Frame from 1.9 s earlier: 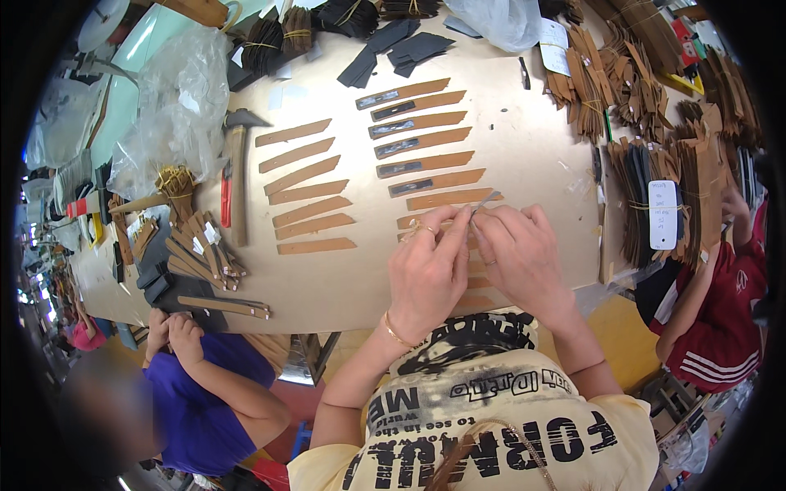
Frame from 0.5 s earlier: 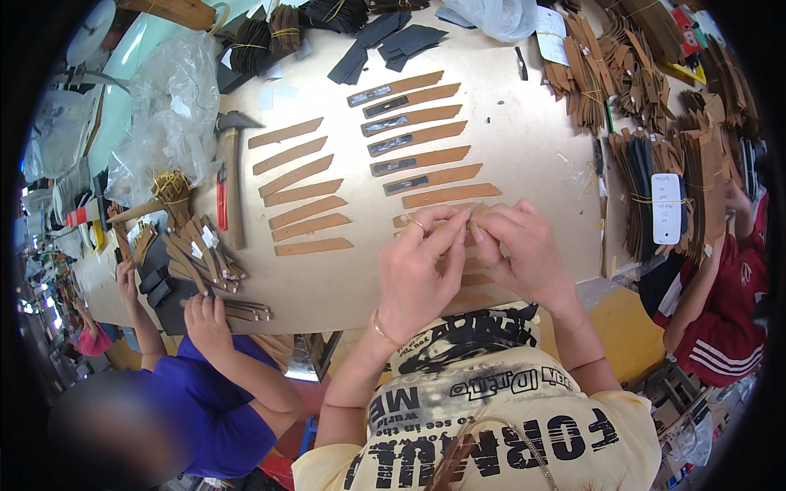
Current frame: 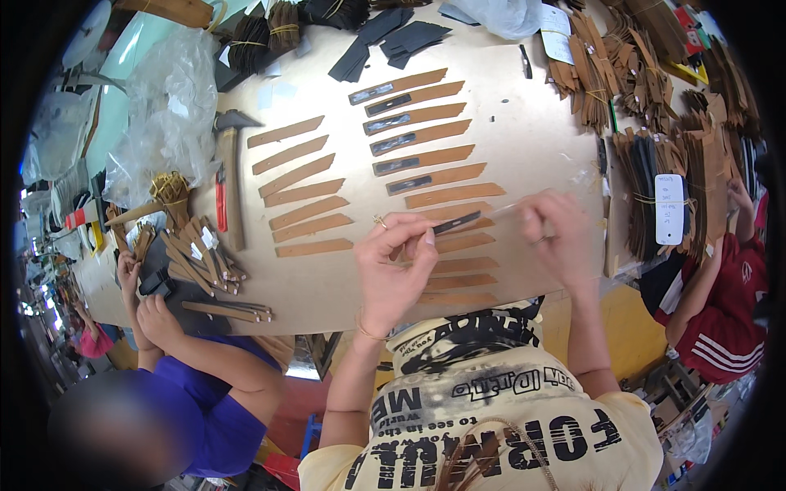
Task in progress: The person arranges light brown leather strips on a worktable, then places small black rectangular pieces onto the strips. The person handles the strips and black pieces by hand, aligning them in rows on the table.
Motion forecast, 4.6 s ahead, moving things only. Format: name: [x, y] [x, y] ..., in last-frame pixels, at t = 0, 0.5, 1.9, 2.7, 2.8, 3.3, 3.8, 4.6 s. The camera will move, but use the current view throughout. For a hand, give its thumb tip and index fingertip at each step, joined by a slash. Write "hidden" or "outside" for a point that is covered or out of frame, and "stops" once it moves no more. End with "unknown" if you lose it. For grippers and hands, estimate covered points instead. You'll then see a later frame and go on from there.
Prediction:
small black rectangular piece: [456, 223] [460, 241] [447, 232] [431, 199] stops
left hand: [430, 235]/[437, 221] [424, 257]/[440, 245] [430, 224]/[430, 193] [419, 206]/[416, 203] [419, 206]/[416, 203] [422, 205]/[417, 199] [405, 230]/[416, 202] [441, 229]/[453, 205]
right hand: [525, 211]/[527, 209] [507, 218]/[499, 205] [475, 229]/[475, 220] [456, 203]/[468, 175] [455, 203]/[469, 175] [450, 203]/[466, 176] [467, 213]/[447, 194] [600, 175]/[606, 173]

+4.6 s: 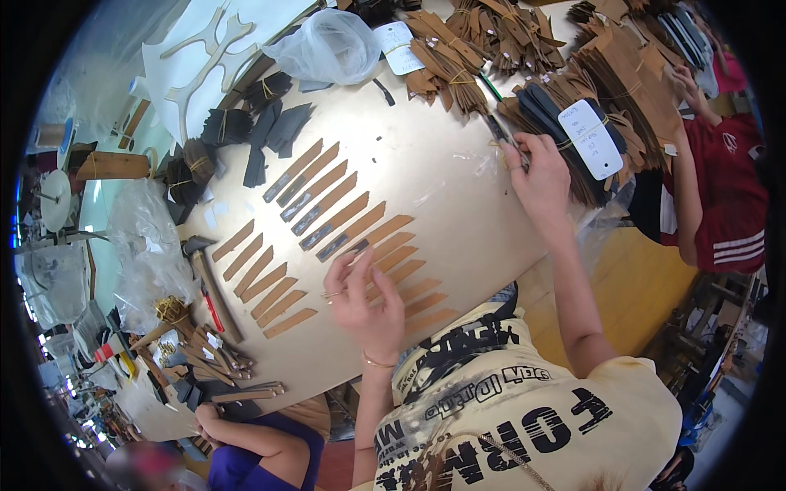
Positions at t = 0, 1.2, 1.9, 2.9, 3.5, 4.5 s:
small black rectangular piece: [521, 156] [377, 295] [356, 271] [356, 269] [361, 270] [354, 273]
left hand: [372, 272]/[368, 250] [378, 299]/[377, 294] [361, 278]/[357, 280] [362, 276]/[359, 281] [364, 302]/[359, 276] [300, 97]/[269, 87]
right hand: [511, 148]/[519, 142] [402, 294]/[392, 271] [375, 265]/[368, 247] [379, 264]/[379, 246] [410, 266]/[382, 261] [328, 123]/[313, 110]

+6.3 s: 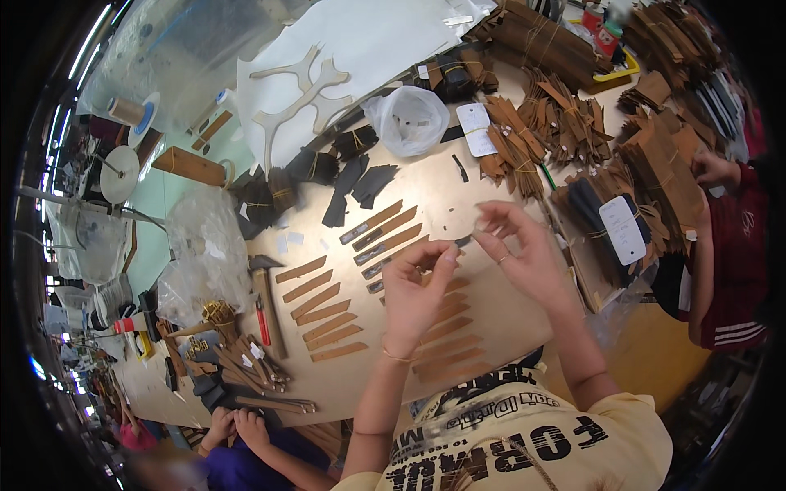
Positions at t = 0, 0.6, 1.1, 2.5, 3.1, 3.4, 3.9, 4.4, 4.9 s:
small black rectangular piece: [461, 242] [460, 231] [459, 236] [442, 272] [447, 265] [451, 263] [409, 279] [446, 364] [434, 354]
left hand: [453, 253]/[453, 245] [459, 263]/[459, 247] [460, 263]/[461, 249] [427, 291]/[427, 281] [453, 291]/[448, 278] [452, 288]/[449, 278] [403, 289]/[403, 287] [436, 365]/[435, 364] [441, 359]/[440, 351]
right hand: [480, 235]/[476, 225] [476, 261]/[473, 249] [477, 260]/[477, 252] [470, 288]/[474, 282] [466, 288]/[465, 280] [466, 287]/[462, 279] [526, 257]/[533, 252] [449, 356]/[436, 349] [444, 349]/[445, 330]

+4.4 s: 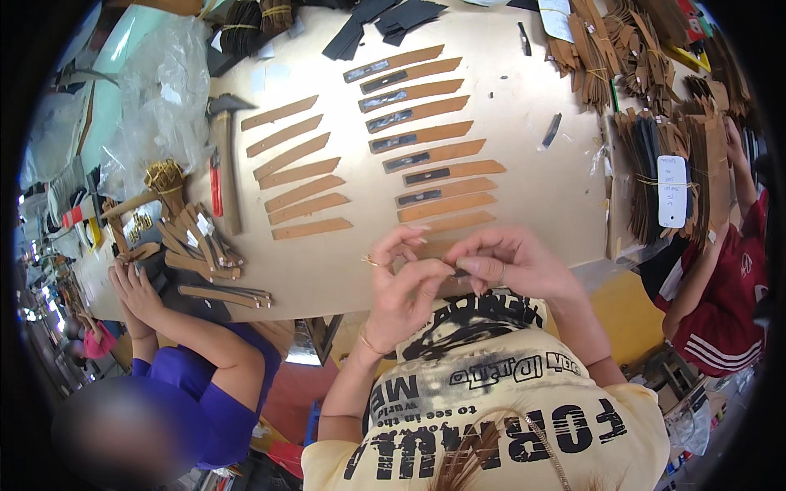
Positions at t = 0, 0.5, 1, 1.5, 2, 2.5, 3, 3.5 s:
small black rectangular piece: [458, 271] [446, 255] [427, 237] [428, 221] [428, 215] [427, 213] [427, 212] [420, 212]
left hand: [443, 269]/[444, 268] [453, 263]/[452, 251] [410, 240]/[407, 239] [415, 229]/[410, 229] [418, 223]/[410, 226] [416, 221]/[410, 224] [415, 220]/[408, 219] [403, 247]/[415, 216]
right hand: [467, 262]/[446, 248] [463, 251]/[469, 225] [568, 176]/[581, 165] [436, 225]/[445, 215] [444, 212]/[448, 207] [443, 208]/[450, 187] [442, 211]/[451, 191] [445, 222]/[435, 208]

